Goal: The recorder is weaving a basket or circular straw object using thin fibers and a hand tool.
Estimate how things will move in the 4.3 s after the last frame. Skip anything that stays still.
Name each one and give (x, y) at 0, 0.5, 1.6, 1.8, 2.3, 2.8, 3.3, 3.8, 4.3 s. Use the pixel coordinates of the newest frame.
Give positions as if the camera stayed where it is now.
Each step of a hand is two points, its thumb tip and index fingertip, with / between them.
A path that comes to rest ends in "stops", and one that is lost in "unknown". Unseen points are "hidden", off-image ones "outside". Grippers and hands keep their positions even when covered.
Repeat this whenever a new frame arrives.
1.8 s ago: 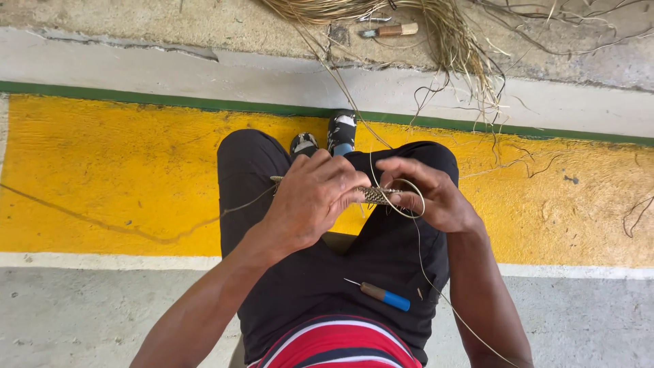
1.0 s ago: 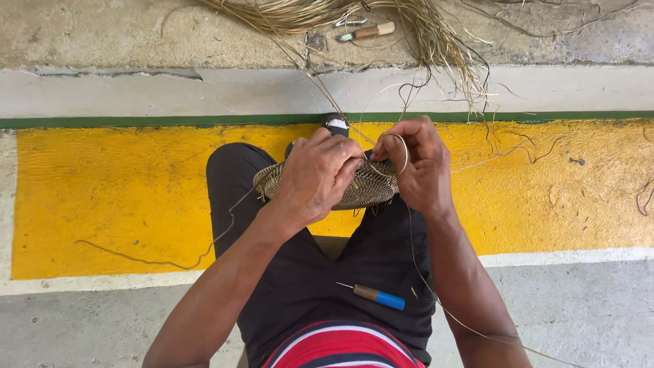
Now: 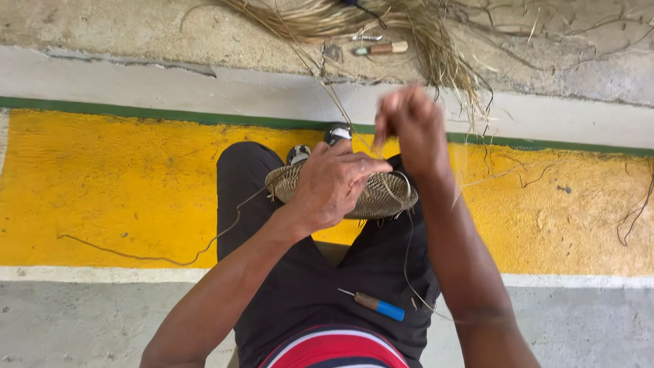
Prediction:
long thin pale weaving fiber: (393, 169) hidden (464, 196) (468, 199) (486, 222) (499, 247) (510, 250) (428, 281) (431, 280)
left hand: (367, 182)/(388, 169) (369, 171)/(378, 157) (357, 171)/(376, 158) (358, 171)/(376, 158) (360, 172)/(378, 156) (357, 185)/(375, 163) (358, 193)/(374, 169) (358, 206)/(379, 183) (358, 210)/(380, 184)

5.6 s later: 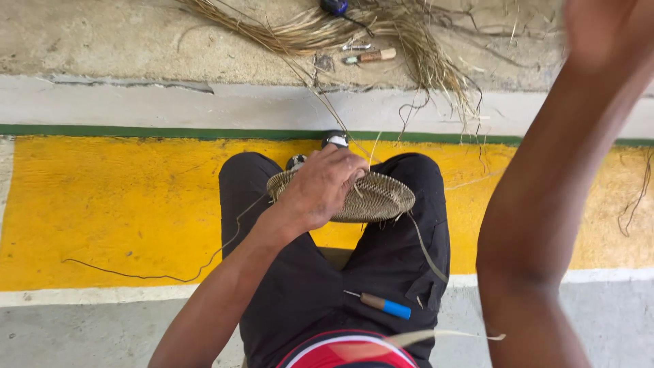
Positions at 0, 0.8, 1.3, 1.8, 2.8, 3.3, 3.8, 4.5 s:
long thin pale weaving fiber: (439, 333) (458, 188) (436, 267) (413, 210) (437, 195) (451, 186) (468, 179) (456, 181)
left hand: (361, 178)/(366, 169) (356, 176)/(368, 159) (359, 191)/(379, 172) (360, 195)/(375, 170) (350, 169)/(360, 162) (351, 171)/(364, 155) stops
right hand: (636, 8)/(615, 16) (378, 182)/(380, 179) (374, 178)/(363, 175) (387, 164)/(377, 163) unknown

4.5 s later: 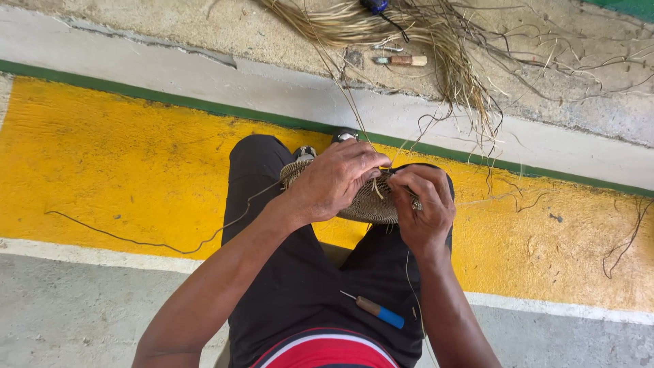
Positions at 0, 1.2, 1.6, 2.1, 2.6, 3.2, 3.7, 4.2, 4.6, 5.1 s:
round woven straw basket piece: (352, 192) (369, 196) (375, 204) (372, 208) (371, 210) (371, 207) (369, 206) (373, 203) (370, 205) (370, 200)
awl with blue and brown handle: (378, 311) (378, 314) (407, 243) (405, 253) (402, 249) (403, 248) (399, 237) (397, 234) (399, 240) (398, 233)
long thin pale weaving fiber: (480, 201) (407, 185) stops
left hand: (368, 178)/(386, 160) (394, 180)/(386, 170) (388, 211)/(381, 193) (387, 216)/(380, 207) (388, 213)/(382, 198) (386, 214)/(379, 200) (385, 211)/(376, 196) (385, 214)/(377, 196) (382, 206)/(376, 189) (382, 204)/(372, 185)
right hand: (390, 182)/(398, 177) (373, 320)/(372, 300) (393, 247)/(395, 217) (386, 254)/(395, 224) (392, 250)/(393, 217) (387, 252)/(393, 222) (396, 244)/(390, 215) (389, 243)/(391, 214) (387, 243)/(393, 209) (390, 242)/(393, 204)

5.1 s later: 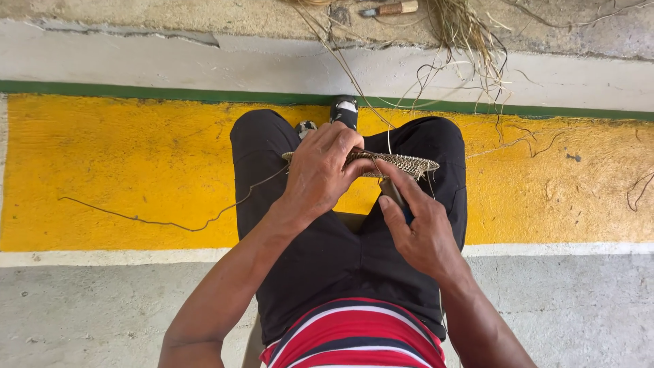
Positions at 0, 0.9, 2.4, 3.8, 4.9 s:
awl with blue and brown handle: (391, 193) (391, 199) (387, 290) stops
left hand: (374, 167)/(360, 148) (378, 174)/(373, 150) (374, 181)/(361, 163) (384, 198)/(364, 190) (378, 193)/(378, 181)
right hand: (385, 203)/(384, 165) (380, 203)/(379, 167) (401, 277)/(399, 263) (397, 201)/(397, 190) (398, 200)/(401, 182)

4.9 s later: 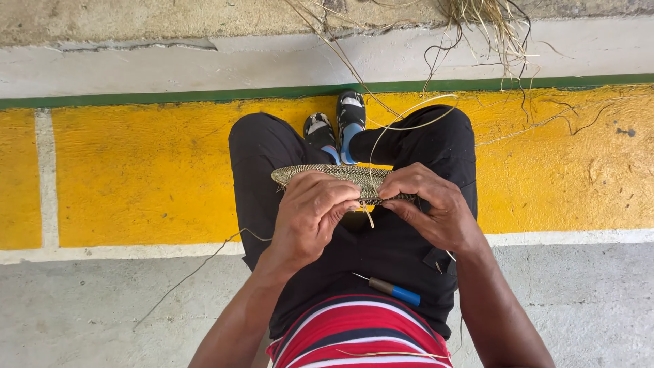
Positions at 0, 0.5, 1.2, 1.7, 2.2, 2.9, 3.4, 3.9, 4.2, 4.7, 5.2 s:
round woven straw basket piece: (349, 184) (350, 183) (348, 162) (344, 163) (342, 166) (345, 164) (343, 162) (345, 161) (352, 159) (358, 153) (355, 152)
long thin pale weaving fiber: (419, 106) (419, 106) (404, 111) (394, 113) (426, 131) (477, 159) (486, 163) (442, 244) (419, 207) (381, 112) (427, 123)
left hand: (358, 205)/(356, 194) (360, 193)/(364, 182) (363, 134)/(380, 117) (350, 131)/(376, 117) (355, 130)/(371, 113) (349, 133)/(378, 119) (346, 135)/(376, 117) (343, 147)/(379, 130) (340, 146)/(380, 132) (344, 142)/(384, 128) (351, 127)/(367, 103)
right hand: (385, 208)/(386, 191) (391, 193)/(389, 179) (589, 41)/(572, 51) (411, 130)/(411, 114) (635, 80)/(610, 68) (408, 155)/(418, 157) (404, 144)/(410, 144) (386, 123)/(378, 119) (382, 67)/(375, 77) (383, 31)/(373, 54) outside

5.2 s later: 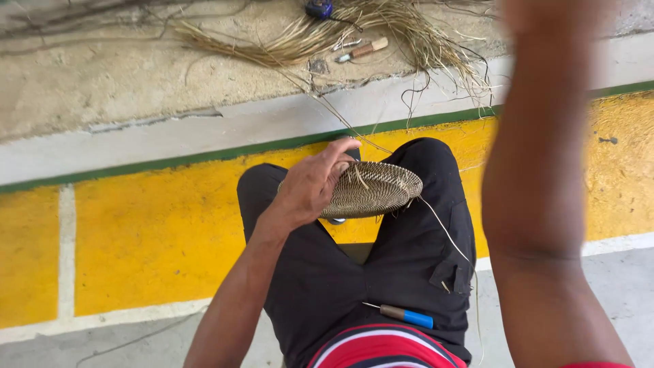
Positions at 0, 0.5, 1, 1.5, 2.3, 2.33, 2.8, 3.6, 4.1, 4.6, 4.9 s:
round woven straw basket piece: (350, 189) (346, 189) (344, 191) (341, 193) (351, 199) (353, 200) (361, 199) (343, 195) (342, 197) (355, 201) (358, 200)
long thin pale weaving fiber: (406, 158) (459, 162) (468, 158) (454, 196) (388, 197) (392, 200) (351, 151) (467, 169) (409, 212) (392, 247) (382, 206)
left hand: (344, 168)/(355, 146) (336, 172)/(359, 151) (338, 174)/(360, 153) (339, 176)/(359, 155) (341, 205)/(368, 180) (341, 204)/(368, 179) (345, 193)/(371, 176) (342, 178)/(354, 160) (340, 180)/(354, 163) (344, 195)/(363, 181) (347, 189)/(364, 177)
right hand: (393, 7)/(389, 8) (378, 175)/(381, 167) (376, 171)/(379, 168) (368, 178)/(367, 171) (381, 98)/(373, 103) (376, 125)/(362, 121) (316, 43)/(308, 44) (380, 175)/(384, 165) (366, 187)/(363, 179) (363, 135)/(359, 136) (373, 164)/(357, 151)

